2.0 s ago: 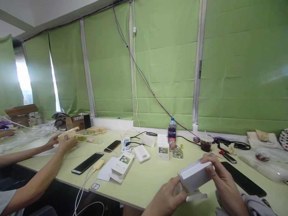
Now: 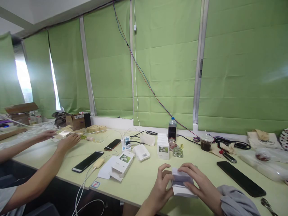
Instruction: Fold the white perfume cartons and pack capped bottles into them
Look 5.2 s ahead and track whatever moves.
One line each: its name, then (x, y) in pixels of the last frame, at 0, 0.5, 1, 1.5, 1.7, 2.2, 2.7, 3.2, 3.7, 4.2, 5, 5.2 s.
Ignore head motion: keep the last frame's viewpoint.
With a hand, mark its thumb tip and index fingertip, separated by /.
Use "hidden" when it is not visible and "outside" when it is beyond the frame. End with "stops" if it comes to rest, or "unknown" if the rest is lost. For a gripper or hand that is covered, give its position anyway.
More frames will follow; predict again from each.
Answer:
white perfume carton with red picture: (182, 187) (179, 180) (179, 180) (175, 180) (176, 180) (178, 183) (177, 181) (176, 180) (175, 182) stops
left hand: (172, 186)/(176, 180) (172, 181)/(171, 173) (171, 177)/(170, 163) (177, 178)/(169, 160) (176, 179)/(170, 160) (169, 170)/(168, 160) (177, 180)/(177, 172) (173, 172)/(170, 169) (168, 169)/(169, 169) (168, 171)/(170, 170) (173, 173)/(169, 169) (174, 174)/(169, 169)
right hand: (185, 180)/(178, 172) (184, 173)/(180, 166) (184, 172)/(186, 181) (177, 175)/(176, 181) (179, 171)/(186, 185) (183, 172)/(182, 169) (181, 169)/(180, 173) (179, 171)/(176, 169) (183, 166)/(178, 169) (178, 169)/(177, 172) (178, 177)/(176, 169) (181, 176)/(176, 170)

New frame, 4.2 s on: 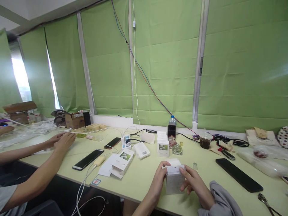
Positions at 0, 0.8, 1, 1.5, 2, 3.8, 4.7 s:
white perfume carton with red picture: (175, 180) (174, 178) (174, 179) (170, 178) (151, 195) (165, 167) (164, 165)
round pinkish glass perfume bottle: (172, 142) (172, 142) (172, 142) (172, 142) (172, 142) (169, 140) (179, 164)
left hand: (168, 168)/(169, 167) (173, 171)/(169, 167) (173, 171)/(169, 166) (165, 165)/(163, 159) (148, 162)/(143, 172) (165, 171)/(161, 159) (165, 166)/(161, 154)
right hand: (178, 166)/(176, 169) (177, 174)/(175, 166) (180, 173)/(175, 167) (185, 167)/(178, 169) (177, 191)/(172, 188) (172, 132)/(171, 132) (183, 168)/(186, 168)

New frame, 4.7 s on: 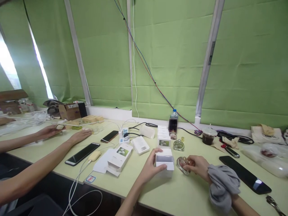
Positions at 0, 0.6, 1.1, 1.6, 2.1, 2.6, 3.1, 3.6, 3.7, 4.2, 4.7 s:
round pinkish glass perfume bottle: (183, 165) (184, 167) (184, 167) (185, 167) (188, 166) (188, 169) (191, 171) (191, 175) (191, 175) (195, 180) (195, 181)
gold perfume cap: hidden hidden hidden hidden (203, 182) (204, 177) (205, 179) hidden hidden hidden hidden
small gold bottle collar: hidden hidden hidden hidden hidden (198, 185) (198, 185) (196, 179) (196, 178) (194, 173) (194, 174)
left hand: (167, 167)/(162, 153) (166, 162)/(162, 150) (160, 159)/(156, 145) (181, 190)/(190, 175) (186, 182)/(184, 151) (189, 179)/(189, 162) (186, 178)/(189, 171) (188, 183)/(192, 172) (188, 182)/(192, 172) (191, 185)/(196, 174) (191, 185)/(194, 169)
right hand: (185, 166)/(188, 167) (187, 146)/(186, 144) unknown

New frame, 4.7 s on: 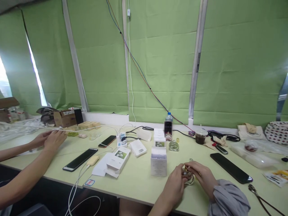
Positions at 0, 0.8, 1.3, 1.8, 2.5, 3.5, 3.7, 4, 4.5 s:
gold perfume cap: hidden hidden hidden hidden (197, 175) (191, 161) (191, 161) (191, 161) (187, 167)
left hand: (184, 180)/(186, 166) (184, 180)/(185, 164) (184, 180)/(186, 163) (184, 180)/(188, 165) (184, 181)/(190, 166) (184, 180)/(190, 165) (185, 180)/(190, 165) (184, 180)/(183, 160) (185, 181)/(183, 160)
right hand: (189, 167)/(183, 166) (190, 167)/(184, 161) (190, 167)/(184, 161) (190, 168)/(185, 163) (200, 176)/(193, 174) (194, 161)/(190, 157) (195, 160)/(190, 155) (194, 161)/(190, 156) (189, 166)/(182, 161)

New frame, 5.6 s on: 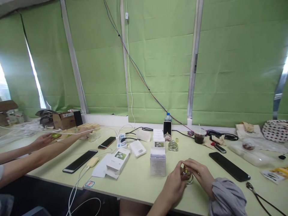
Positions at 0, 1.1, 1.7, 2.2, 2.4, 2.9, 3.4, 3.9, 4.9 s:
white perfume carton with red picture: (158, 164) (158, 163) (167, 166) (163, 169) (163, 169) (164, 172) stops
round pinkish glass perfume bottle: (187, 176) hidden (182, 161) (163, 166) (162, 165) (162, 162) (161, 162) (162, 163) hidden
gold perfume cap: (185, 168) hidden (193, 161) (181, 160) (177, 159) (167, 158) (165, 158) (164, 159) hidden
left hand: (184, 185)/(183, 161) (157, 163)/(153, 150) (160, 172)/(162, 161) (162, 176)/(160, 165) (162, 176)/(161, 160) (162, 173)/(162, 160) (160, 171)/(160, 162) (160, 171)/(163, 159) (159, 170)/(163, 164)

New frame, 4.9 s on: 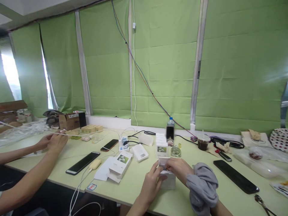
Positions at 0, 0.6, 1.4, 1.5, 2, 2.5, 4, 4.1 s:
left hand: (163, 175)/(167, 169) (164, 177)/(165, 167) (161, 166)/(158, 161) (161, 167)/(157, 161) (161, 167)/(156, 162) (160, 166)/(157, 164) (164, 169)/(165, 172) (165, 170)/(165, 173)
right hand: (171, 167)/(166, 171) (175, 165)/(171, 162) (172, 165)/(173, 149) (171, 164)/(171, 149) (167, 165)/(162, 166) (168, 166)/(163, 165) (173, 171)/(167, 168) (173, 170)/(167, 168)

